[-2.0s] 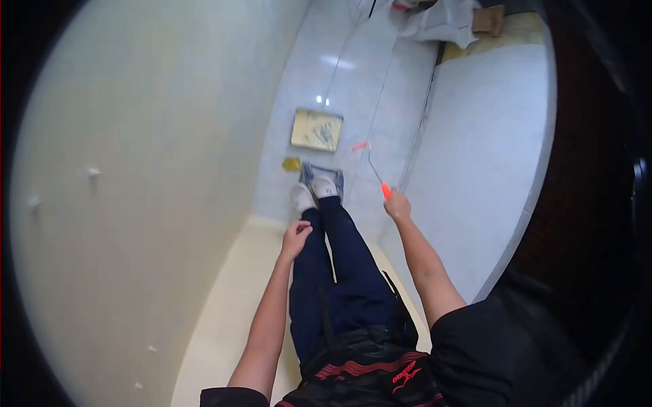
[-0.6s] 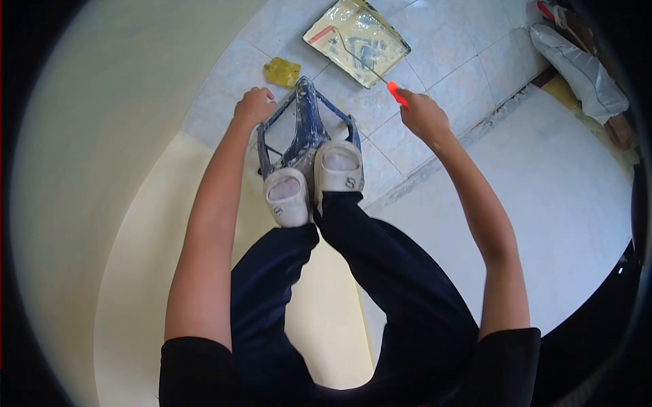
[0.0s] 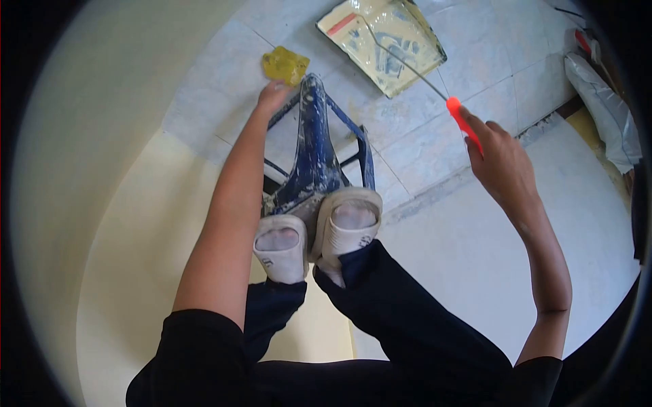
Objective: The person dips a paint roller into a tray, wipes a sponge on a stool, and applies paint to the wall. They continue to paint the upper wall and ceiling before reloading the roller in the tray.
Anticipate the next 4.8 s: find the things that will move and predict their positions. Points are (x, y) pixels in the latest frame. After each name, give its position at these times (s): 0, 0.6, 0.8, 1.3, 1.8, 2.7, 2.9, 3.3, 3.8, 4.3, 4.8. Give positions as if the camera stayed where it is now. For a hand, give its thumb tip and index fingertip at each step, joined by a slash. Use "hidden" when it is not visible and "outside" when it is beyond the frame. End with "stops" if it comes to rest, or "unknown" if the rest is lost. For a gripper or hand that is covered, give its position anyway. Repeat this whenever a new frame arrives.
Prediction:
paint roller with orange handle: (416, 73) (419, 61) (412, 61) (417, 65) (424, 59) (428, 58) (429, 56) (429, 50) (416, 45) (409, 43) (415, 48)
left hand: (292, 86)/(284, 79) (285, 89)/(276, 73) (283, 91)/(274, 77) (288, 90)/(279, 81) (273, 97)/(268, 78) (276, 98)/(276, 81) (272, 94)/(272, 76) (280, 74)/(269, 66) (286, 80)/(278, 75) (293, 73)/(282, 75) (295, 63)/(281, 66)
right hand: (473, 138)/(466, 108) (481, 124)/(470, 98) (473, 125)/(464, 100) (469, 121)/(457, 96) (482, 114)/(474, 88) (480, 113)/(470, 87) (480, 107)/(473, 84) (484, 94)/(479, 69) (479, 96)/(472, 69) (474, 97)/(467, 70) (476, 102)/(470, 77)

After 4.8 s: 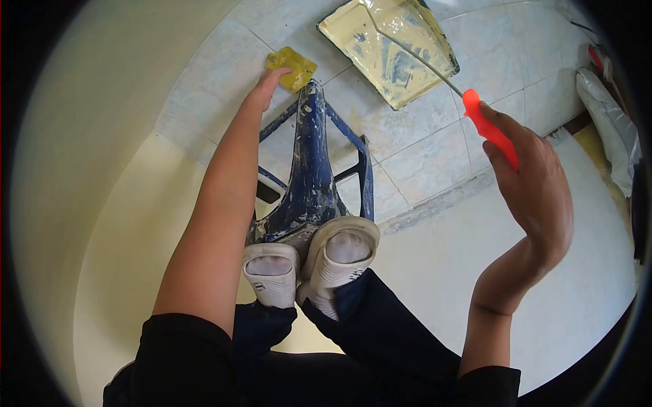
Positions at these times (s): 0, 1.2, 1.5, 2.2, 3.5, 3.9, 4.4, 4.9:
paint roller with orange handle: (434, 70) (450, 84) (450, 85) (456, 86) (466, 214) (471, 159) (461, 174) (440, 187)
yellow sponge: (292, 67) (281, 79) (284, 77) (277, 65) (329, 336) (339, 326) (391, 322) (264, 272)
left hand: (295, 70)/(281, 71) (298, 88)/(297, 85) (315, 81)/(308, 84) (281, 83)/(272, 75) (330, 297)/(298, 275) (332, 288)/(325, 238) (400, 291)/(397, 237) (281, 235)/(271, 204)
right hand: (498, 143)/(494, 112) (499, 150)/(490, 124) (501, 149)/(492, 123) (506, 157)/(494, 132) (466, 257)/(472, 239) (470, 220)/(471, 201) (460, 230)/(461, 219) (437, 241)/(438, 228)

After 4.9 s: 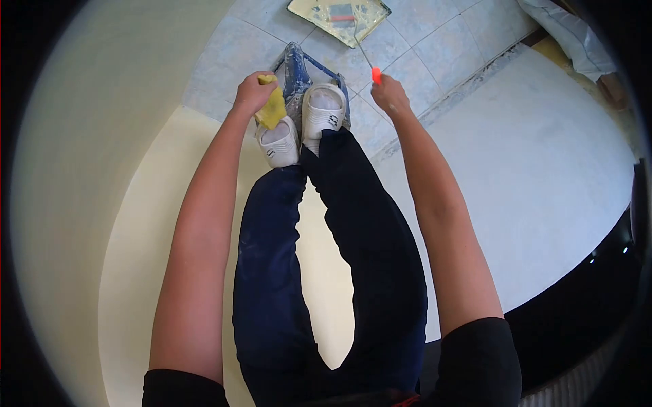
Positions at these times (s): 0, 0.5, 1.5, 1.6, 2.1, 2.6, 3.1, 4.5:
paint roller with orange handle: (365, 55) (363, 55) (370, 58) (371, 50) (364, 53) (368, 67) (371, 57) (405, 105)
yellow sponge: (270, 104) (272, 100) (278, 86) (275, 86) (271, 86) (273, 75) (274, 87) (222, 108)
left hand: (278, 83)/(272, 76) (264, 91)/(265, 91) (278, 78)/(273, 73) (276, 78)/(270, 75) (271, 78)/(266, 75) (276, 66)/(269, 63) (275, 77)/(268, 77) (218, 99)/(215, 93)
right hand: (377, 86)/(380, 84) (371, 84)/(373, 86) (384, 84)/(385, 87) (382, 77)/(384, 79) (368, 78)/(370, 79) (375, 99)/(378, 103) (375, 85)/(382, 90) (414, 163)/(416, 166)

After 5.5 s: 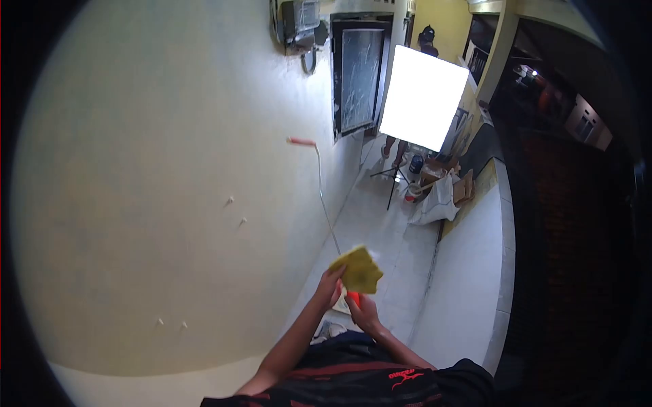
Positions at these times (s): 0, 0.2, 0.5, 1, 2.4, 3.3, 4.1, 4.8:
paint roller with orange handle: (328, 219) (332, 213) (336, 231) (348, 218) (313, 229) (284, 141) outside hidden
yellow sponge: (358, 270) (364, 264) (355, 272) (421, 258) hidden hidden hidden hidden
left hand: (340, 267)/(345, 261) (352, 254)/(356, 250) (351, 261)/(355, 259) (356, 264)/(351, 247) (341, 281)/(325, 267) (342, 248)/(312, 204) (185, 88)/(180, 47) (184, 114)/(187, 71)
right hand: (349, 296)/(351, 295) (349, 291)/(348, 292) (364, 294)/(377, 267) (427, 263)/(434, 252) (336, 309)/(325, 310) (337, 254)/(325, 262) outside outside

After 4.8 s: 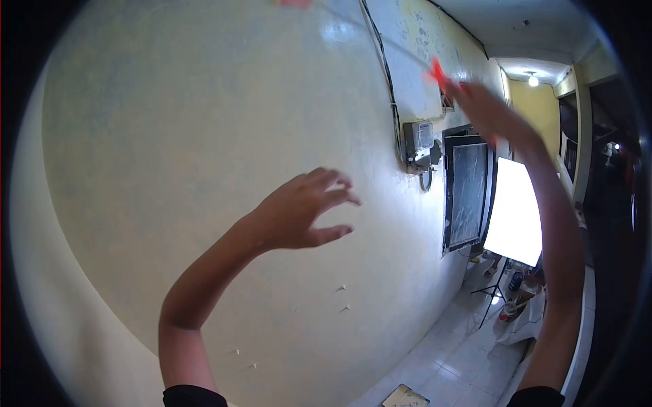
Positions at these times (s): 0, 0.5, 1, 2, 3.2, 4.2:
paint roller with orange handle: (402, 49) (390, 1) (421, 106) (403, 25) outside outside
left hand: (348, 221)/(353, 194) (372, 101)/(372, 73) (365, 189)/(381, 152) (386, 116)/(400, 84) (264, 82)/(265, 68) (365, 179)/(369, 160)
right hand: (443, 81)/(457, 102) (397, 6)/(430, 38) (468, 157)/(476, 176) (418, 42)/(444, 76) outside/(441, 11) outside

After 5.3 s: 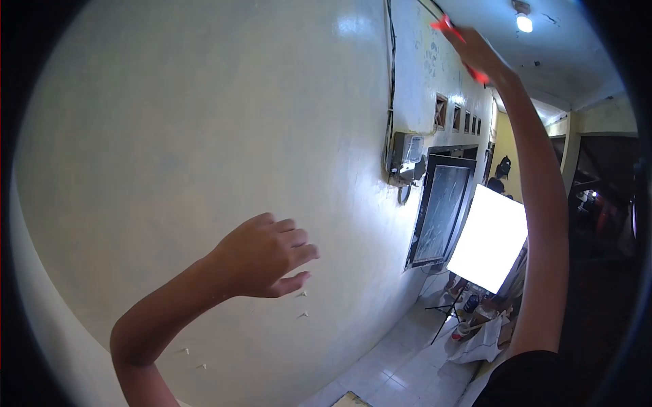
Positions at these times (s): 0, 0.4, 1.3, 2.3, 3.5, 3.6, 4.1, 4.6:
paint roller with orange handle: (442, 24) (438, 6) outside (421, 12) outside (390, 24) (371, 139) (366, 72)
left hand: (302, 273)/(303, 258) (249, 275)/(248, 260) (270, 299)/(272, 282) (364, 230)/(362, 218) (195, 258)/(181, 254) (196, 256)/(181, 254) (194, 254)/(181, 251) (123, 315)/(151, 302)
right hand: (442, 28)/(448, 36) (440, 11)/(448, 14) (449, 6)/(461, 12) (438, 42)/(438, 36) outside/(407, 2) (408, 44)/(423, 41) (405, 247)/(417, 225) (393, 161)/(406, 141)

